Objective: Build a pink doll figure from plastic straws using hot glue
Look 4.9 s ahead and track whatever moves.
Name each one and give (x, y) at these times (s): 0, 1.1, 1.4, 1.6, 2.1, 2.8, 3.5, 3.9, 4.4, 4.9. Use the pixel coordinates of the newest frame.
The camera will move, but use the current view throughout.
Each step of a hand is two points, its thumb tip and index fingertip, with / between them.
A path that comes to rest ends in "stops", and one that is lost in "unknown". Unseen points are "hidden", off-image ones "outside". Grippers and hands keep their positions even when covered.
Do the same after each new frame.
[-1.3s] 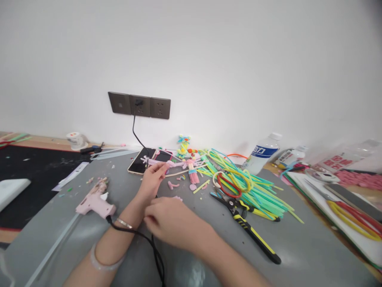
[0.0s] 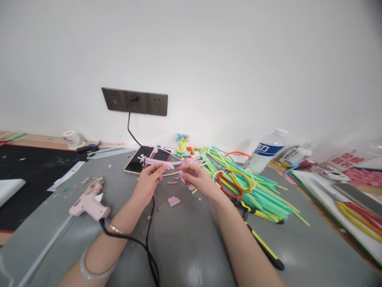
flat pink straw doll piece: (169, 166) (172, 169) (173, 169) (173, 169) (175, 174) stops
short pink straw segment: (180, 172) (188, 170) (186, 169) (188, 168) (185, 170) (179, 172) (178, 173) stops
left hand: (168, 166)/(166, 167) (172, 170)/(170, 170) (173, 170)/(171, 170) (173, 170)/(171, 171) (177, 174)/(174, 175) stops
right hand: (178, 175)/(178, 173) (189, 168)/(191, 170) (188, 170)/(188, 169) (187, 168)/(188, 171) (186, 170)/(190, 176) (180, 172)/(183, 175) (179, 173)/(184, 178) (177, 172)/(183, 177) stops

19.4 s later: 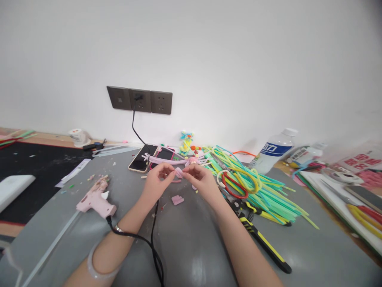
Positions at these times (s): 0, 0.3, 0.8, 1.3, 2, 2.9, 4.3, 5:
flat pink straw doll piece: (178, 173) (179, 172) (178, 171) (177, 172) (178, 172) (179, 188) (172, 191) (169, 192)
left hand: (176, 172)/(174, 174) (176, 172)/(174, 172) (178, 173)/(175, 174) (178, 172)/(174, 175) (178, 173)/(175, 174) (178, 178)/(176, 184) (177, 173)/(176, 178) (173, 170)/(175, 170)
right hand: (181, 173)/(184, 174) (182, 173)/(183, 175) (181, 174)/(182, 176) (180, 175)/(182, 177) (182, 175)/(182, 176) (216, 157)/(214, 162) (177, 189)/(176, 182) (176, 192)/(176, 195)

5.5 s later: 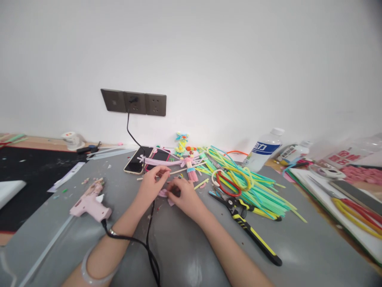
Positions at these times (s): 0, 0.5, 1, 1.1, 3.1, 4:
pink hot glue gun: (90, 205) (90, 205) (90, 205) (90, 205) (155, 152) (194, 186)
flat pink straw doll piece: (163, 193) (178, 189) (180, 193) (180, 193) hidden (169, 174)
left hand: (169, 173)/(170, 173) (177, 184)/(177, 188) (176, 187)/(177, 189) (176, 188)/(177, 191) (167, 166)/(167, 163) (170, 172)/(166, 174)
right hand: (169, 192)/(169, 193) (181, 184)/(179, 184) (182, 187)/(182, 183) (181, 196)/(182, 189) (146, 157)/(146, 162) (191, 191)/(183, 191)

